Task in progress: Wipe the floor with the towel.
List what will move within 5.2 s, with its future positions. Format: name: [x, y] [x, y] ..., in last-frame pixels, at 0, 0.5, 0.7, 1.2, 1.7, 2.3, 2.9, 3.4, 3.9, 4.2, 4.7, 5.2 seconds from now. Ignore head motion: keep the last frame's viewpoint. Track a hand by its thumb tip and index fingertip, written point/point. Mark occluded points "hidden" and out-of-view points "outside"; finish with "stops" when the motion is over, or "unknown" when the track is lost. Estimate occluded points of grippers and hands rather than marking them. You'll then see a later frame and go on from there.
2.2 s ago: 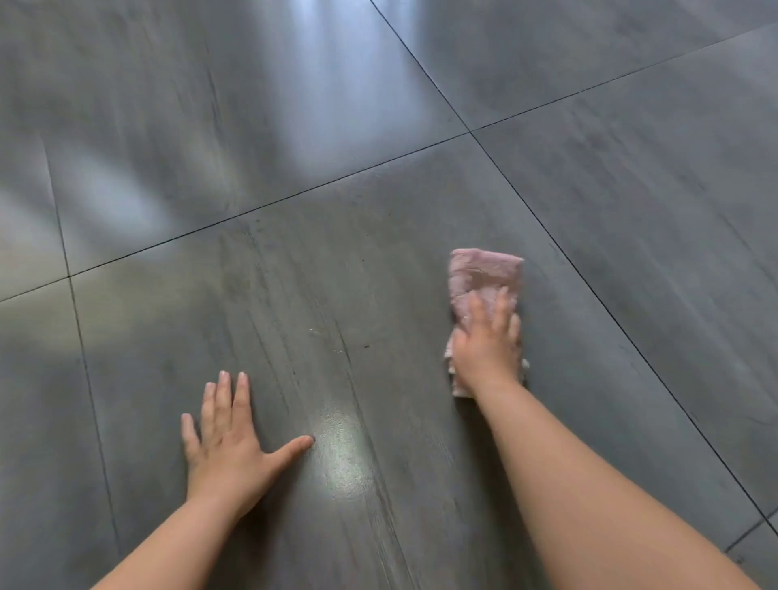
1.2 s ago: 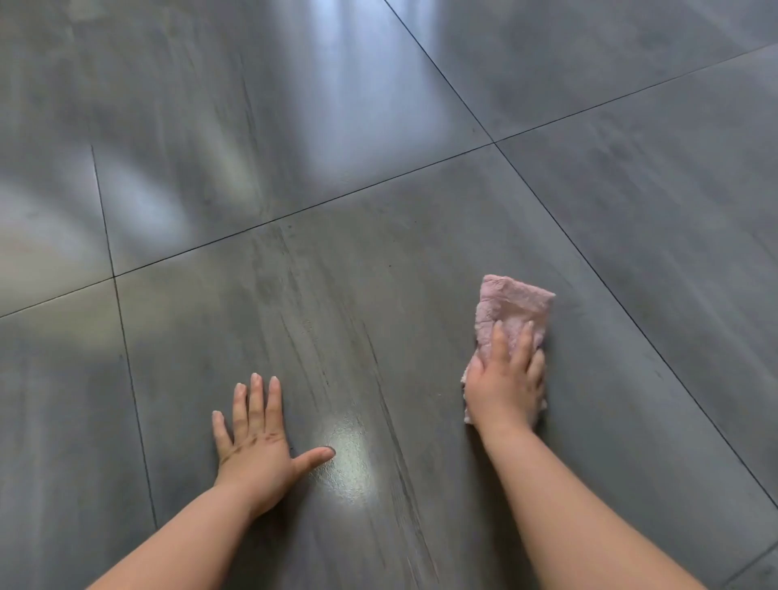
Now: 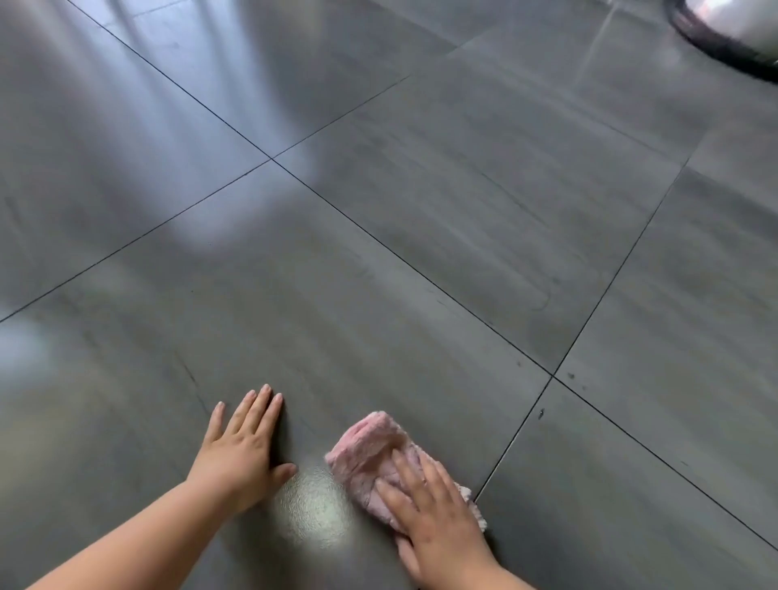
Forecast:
pink towel: [395, 474] [395, 456] [442, 418] [465, 425] [485, 416] [705, 300] [590, 316] [609, 290] [444, 266] [554, 283] [558, 279] [456, 259]
left hand: [301, 449]/[278, 380] [309, 451]/[279, 384] [296, 454]/[277, 386] [295, 429]/[283, 388] [292, 405]/[291, 371] [407, 201]/[418, 187] [461, 316]/[435, 264] [458, 314]/[427, 258] [412, 320]/[357, 264] [402, 319]/[353, 259] [405, 319]/[356, 260] [398, 319]/[360, 260]
right hand: [398, 546]/[381, 482] [383, 540]/[382, 465] [441, 462]/[437, 417] [444, 525]/[447, 446] [472, 446]/[475, 404] [735, 309]/[731, 279] [562, 332]/[583, 297] [584, 309]/[585, 276] [455, 298]/[434, 283] [539, 309]/[538, 285] [532, 301]/[543, 275] [460, 289]/[452, 258]

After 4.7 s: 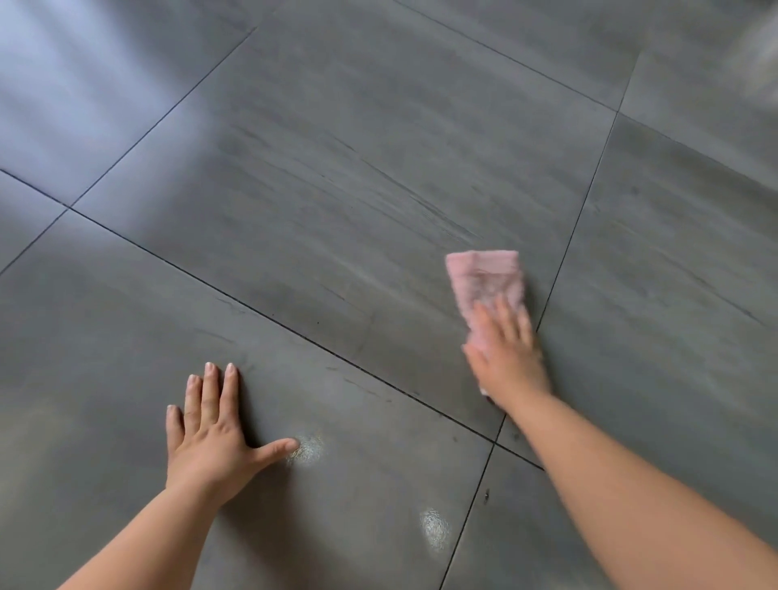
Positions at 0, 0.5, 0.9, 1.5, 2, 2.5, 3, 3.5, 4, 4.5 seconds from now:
pink towel: [491, 310] [363, 312] [403, 383] [404, 381] [548, 372] hidden hidden hidden hidden outside
left hand: [305, 425]/[223, 354] [296, 428]/[227, 354] [290, 440]/[228, 362] stops
right hand: [463, 347]/[473, 303] [374, 354]/[358, 310] [411, 449]/[390, 402] [402, 440]/[393, 400] [547, 403]/[537, 363] unknown

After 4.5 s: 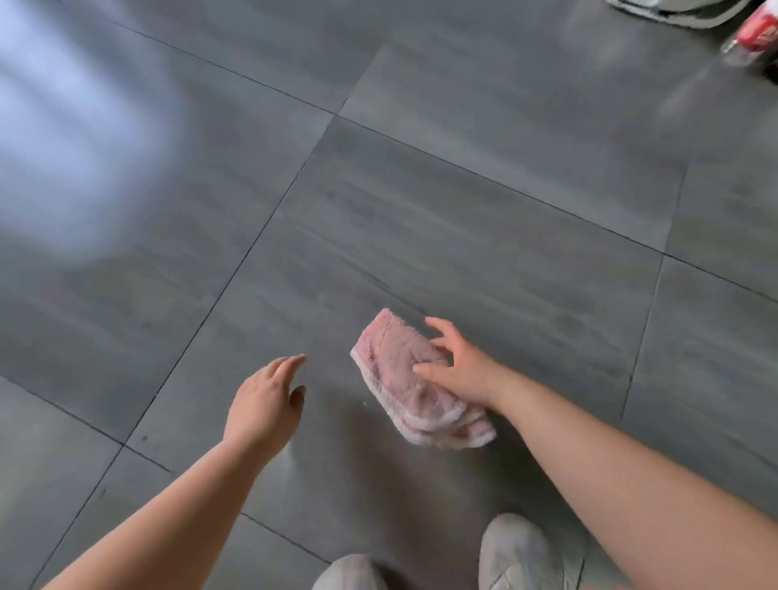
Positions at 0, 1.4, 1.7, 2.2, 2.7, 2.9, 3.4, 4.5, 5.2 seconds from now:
pink towel: [413, 383] [385, 254] [285, 348] [321, 324] [436, 291] [348, 465] [397, 381] [288, 191] [303, 242]
left hand: [300, 378]/[298, 343] [264, 427]/[188, 386] [257, 425]/[184, 381] [246, 432]/[181, 381] [246, 435]/[189, 383] [245, 440]/[192, 387] [244, 441]/[198, 391] [197, 406]/[144, 388] [231, 397]/[148, 383]
right hand: [414, 360]/[420, 330] [389, 279]/[387, 243] [301, 385]/[285, 341] [329, 360]/[324, 323] [417, 330]/[430, 296] [378, 481]/[345, 454] [400, 422]/[391, 368] [278, 209]/[278, 178] [295, 267]/[294, 240]

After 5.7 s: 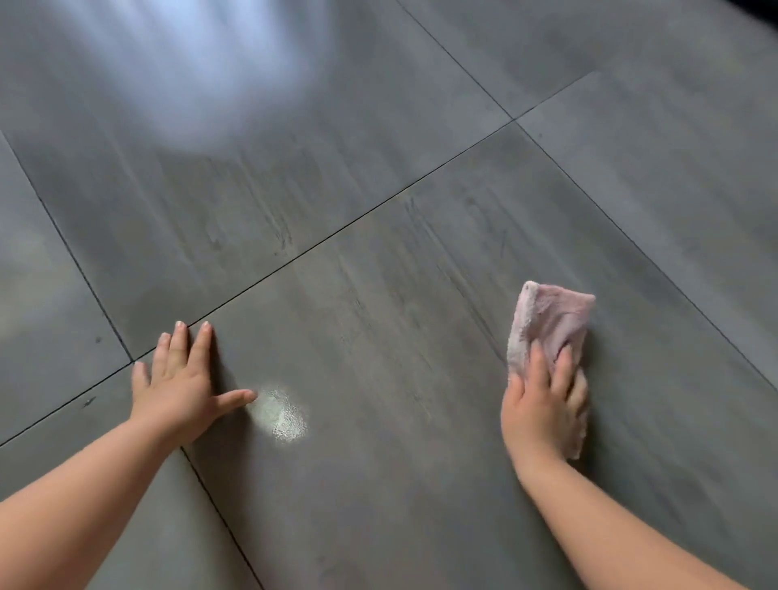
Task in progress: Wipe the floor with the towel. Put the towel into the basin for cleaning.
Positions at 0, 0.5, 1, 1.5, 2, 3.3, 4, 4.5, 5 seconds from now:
pink towel: [551, 355] [685, 491] [570, 409] [451, 347] hidden hidden hidden hidden hidden
left hand: [257, 382]/[201, 315] [353, 376]/[339, 315] [353, 383]/[336, 313] [309, 349]/[284, 312] unknown
right hand: [511, 373]/[525, 346] [655, 519]/[665, 477] [565, 453]/[566, 406] [471, 362]/[450, 325] unknown

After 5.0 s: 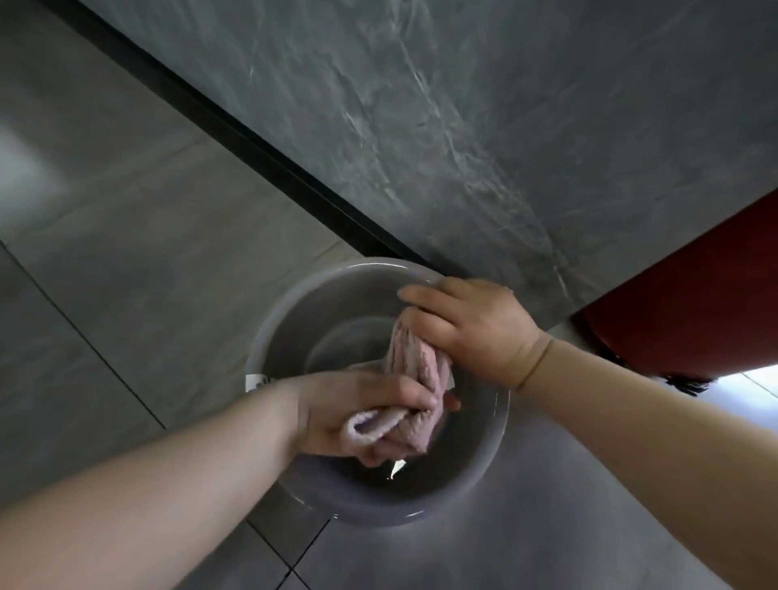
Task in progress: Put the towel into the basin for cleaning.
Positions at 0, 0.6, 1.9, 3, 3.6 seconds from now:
pink towel: [411, 387] [420, 374] [489, 402] [486, 416] [486, 410]
left hand: [421, 406]/[434, 407] [405, 330]/[419, 310] [488, 304]/[492, 329] [452, 321]/[453, 368] [447, 368]/[430, 341]
right hand: [416, 318]/[400, 309] [399, 386]/[418, 387] [479, 379]/[505, 375] [495, 405]/[496, 396] [500, 362]/[505, 345]

